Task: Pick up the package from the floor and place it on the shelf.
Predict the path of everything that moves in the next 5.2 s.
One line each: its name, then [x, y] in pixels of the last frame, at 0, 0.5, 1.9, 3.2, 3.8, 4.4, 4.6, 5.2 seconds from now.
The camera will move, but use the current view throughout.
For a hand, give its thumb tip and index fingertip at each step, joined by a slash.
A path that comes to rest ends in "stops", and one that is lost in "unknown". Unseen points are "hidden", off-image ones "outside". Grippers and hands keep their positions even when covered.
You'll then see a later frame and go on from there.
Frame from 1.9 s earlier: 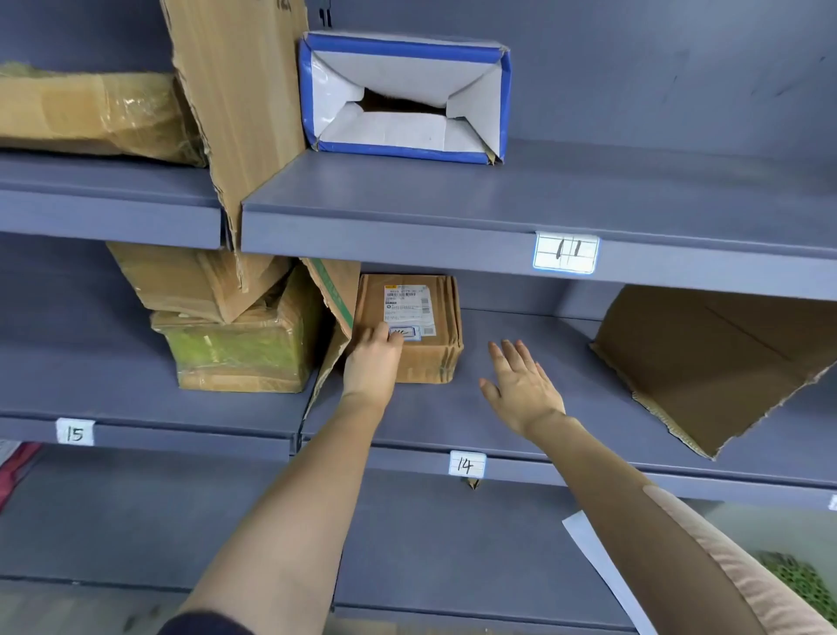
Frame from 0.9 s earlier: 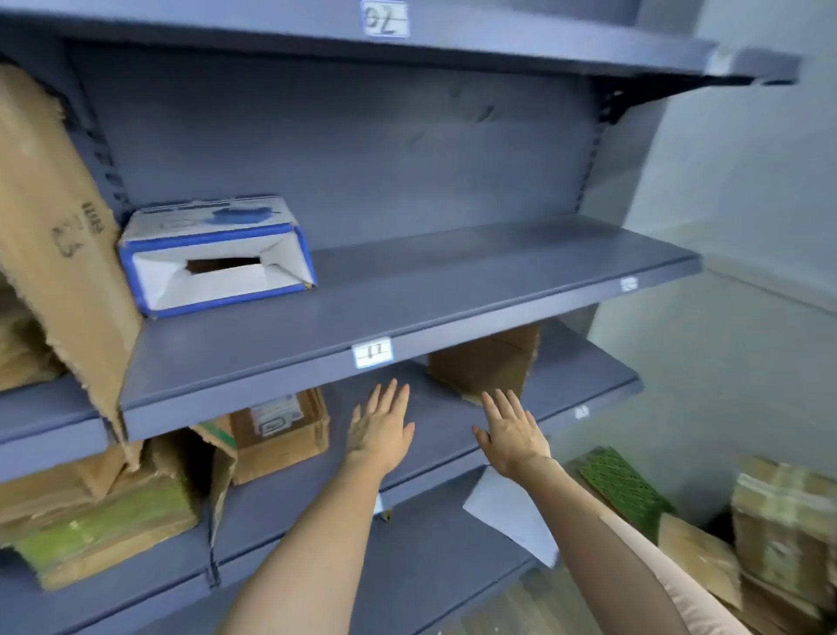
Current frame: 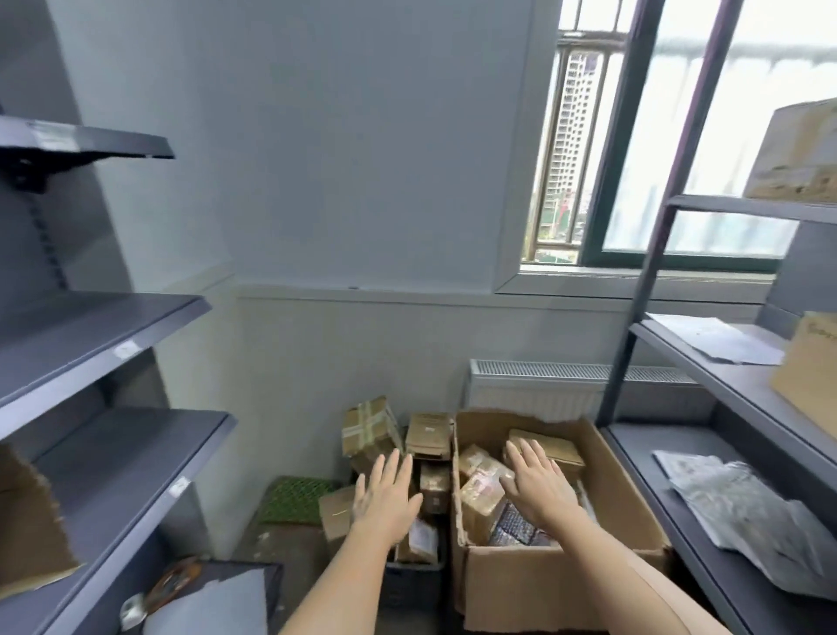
black bubble mailer: [513, 526] [513, 526] [513, 526] [521, 497] [517, 486] [484, 503] stops
left hand: [419, 487]/[407, 447] [488, 464]/[474, 438] [505, 508]/[496, 493] [513, 526]/[505, 507] [514, 490]/[509, 494] [485, 509]/[482, 506] [486, 515]/[483, 511] [487, 510]/[486, 503]
right hand: [499, 468]/[507, 435] [574, 452]/[577, 427] [532, 494]/[529, 483] [533, 483]/[532, 484] [531, 496]/[528, 494] [548, 543]/[556, 549] [534, 544]/[538, 556] [531, 529]/[530, 536]

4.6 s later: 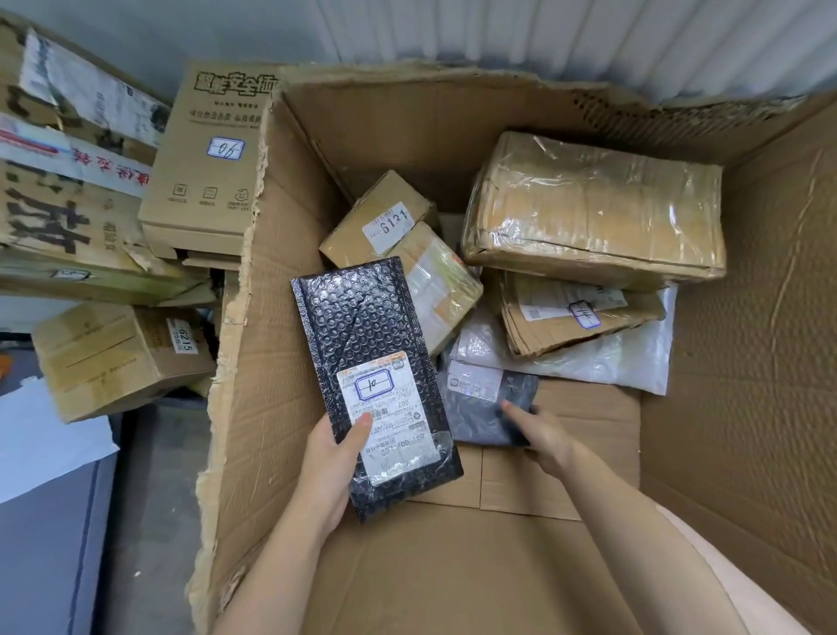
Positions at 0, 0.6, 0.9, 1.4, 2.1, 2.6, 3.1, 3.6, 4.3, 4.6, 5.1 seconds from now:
black bubble mailer: [375, 385] [378, 377] [374, 381] [335, 428] hidden hidden hidden hidden hidden hidden hidden
grey plastic mailer bag: [488, 399] [488, 398] [499, 426] [521, 592] hidden hidden hidden hidden hidden hidden hidden
left hand: [369, 415]/[371, 393] [372, 406]/[375, 383] [367, 411]/[369, 387] [319, 456]/[323, 421] unknown
right hand: [499, 405]/[505, 408] [502, 374]/[496, 384] [507, 397]/[497, 403] [533, 501]/[523, 504] unknown

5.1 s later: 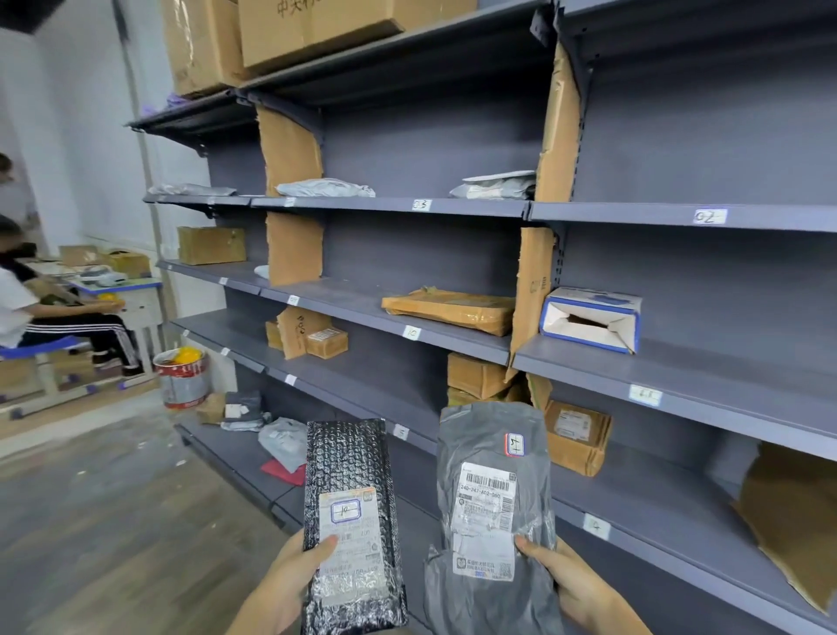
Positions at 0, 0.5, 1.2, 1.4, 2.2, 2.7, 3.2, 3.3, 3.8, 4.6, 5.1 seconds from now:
black bubble mailer: [351, 526] [334, 495] [319, 385] [364, 347] [465, 307] [493, 303] [505, 305] [504, 305] [491, 295] [487, 297] hidden
grey plastic mailer bag: [493, 521] [450, 487] [390, 417] [387, 411] [403, 388] [410, 382] [419, 378] [415, 376] [410, 372] [377, 371] [308, 367]
left hand: [337, 543]/[340, 527] [323, 506]/[326, 492] [318, 379]/[314, 379] [357, 347]/[361, 344] [455, 306]/[457, 306] [477, 298]/[483, 297] [491, 307]/[492, 311] [493, 300]/[495, 305] [492, 310]/[508, 305] [363, 294]/[361, 283] [255, 335]/[245, 323]
right hand: [503, 554]/[498, 533] [465, 500]/[457, 488] [398, 428]/[398, 424] [386, 415]/[393, 415] [402, 380]/[403, 378] [411, 364]/[411, 358] [422, 361]/[421, 360] [421, 360]/[422, 357] [424, 362]/[425, 359] [387, 371]/[385, 367] [319, 371]/[316, 367]

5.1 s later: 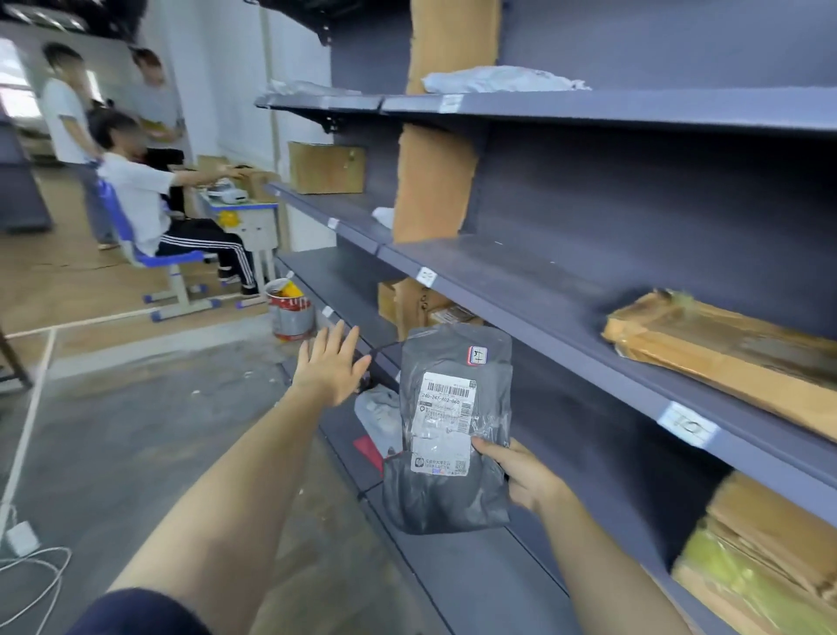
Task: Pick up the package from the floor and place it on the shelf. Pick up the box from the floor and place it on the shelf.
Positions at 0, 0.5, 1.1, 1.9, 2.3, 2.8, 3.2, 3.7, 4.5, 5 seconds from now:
grey plastic mailer bag: [449, 429] [316, 393] [313, 359] [326, 312] [332, 306] [356, 293] [381, 308] [363, 287] stops
left hand: [366, 352]/[353, 323] [261, 336]/[255, 317] [272, 322]/[264, 308] [291, 281]/[291, 271] [296, 273]/[300, 265] [320, 273]/[325, 267] [328, 281]/[334, 276] [334, 285]/[343, 279] [333, 277]/[346, 272] [351, 298]/[376, 292]
right hand: [468, 443]/[464, 434] [325, 399]/[326, 398] [321, 363]/[319, 360] [330, 317]/[327, 315] [327, 305]/[338, 313] [357, 292]/[357, 295] [376, 302]/[386, 318] [350, 292]/[365, 289] [348, 294]/[366, 289] [360, 322]/[385, 320]

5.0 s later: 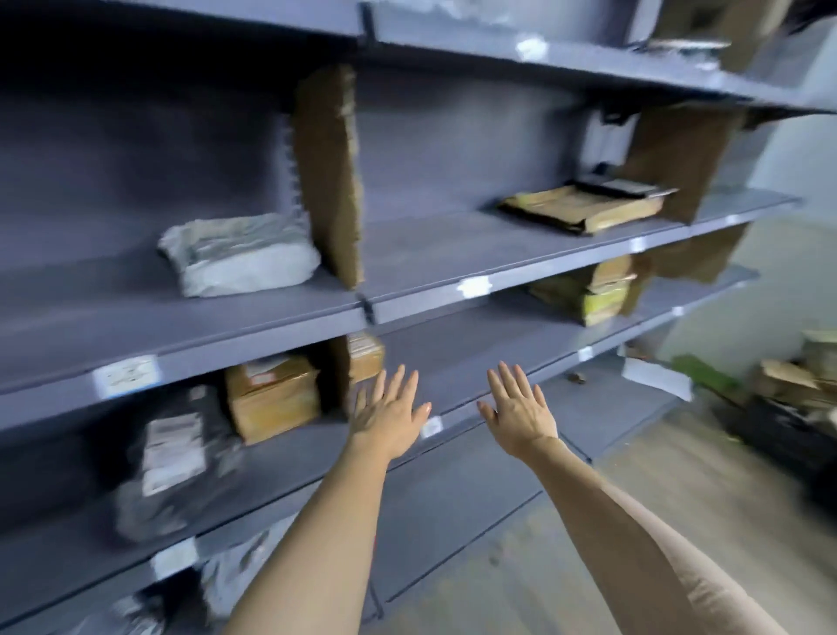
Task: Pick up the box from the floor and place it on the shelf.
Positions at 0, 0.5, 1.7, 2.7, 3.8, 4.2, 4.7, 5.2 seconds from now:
left hand: [426, 398]/[412, 365] [836, 438]/[808, 396] outside outside outside outside outside outside
right hand: [479, 397]/[490, 364] outside outside outside outside outside outside outside

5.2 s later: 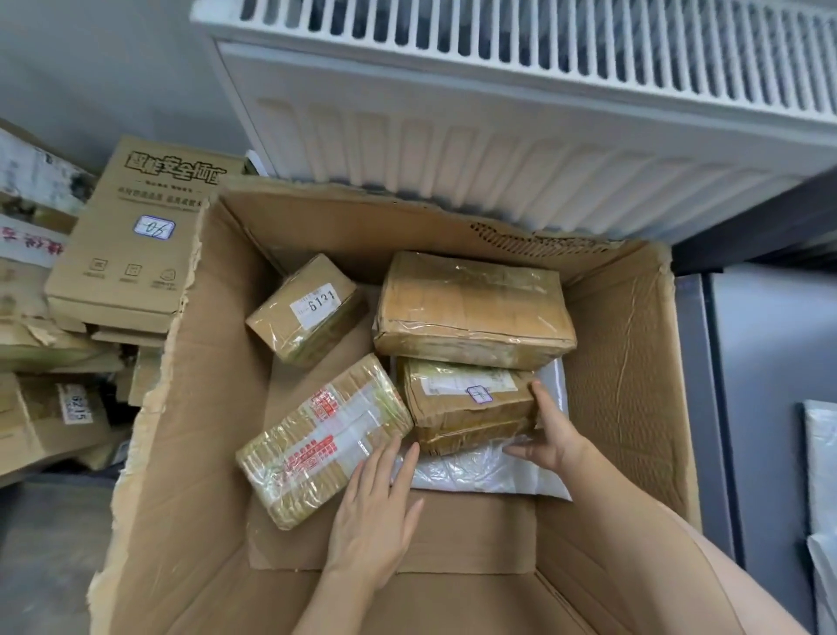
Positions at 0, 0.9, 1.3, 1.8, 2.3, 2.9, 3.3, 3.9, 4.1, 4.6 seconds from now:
worn cardboard box with yellowish tape, marked 14: [468, 406] [503, 460] [485, 513] [342, 478] [312, 487] [316, 491] [314, 528] [317, 487] [327, 497] [305, 581]
small cardboard box with white labels, marked 41: [305, 310] [305, 310] [305, 310] [305, 310] [306, 312] [319, 317] [356, 313] [639, 270] hidden hidden
left hand: [413, 478]/[404, 457] [426, 471]/[391, 404] [441, 513]/[406, 418] [292, 499]/[267, 444] [261, 514]/[242, 447] [266, 521]/[255, 457] [267, 562]/[247, 476] [193, 536]/[177, 436] [208, 580]/[204, 415] outside/[291, 450]
right hand: [528, 379]/[514, 396] [588, 469]/[575, 440] [570, 483]/[527, 421] [400, 310]/[411, 275] [296, 265]/[358, 271] [346, 310]/[359, 295] [416, 323]/[409, 312] outside/[771, 203] unknown

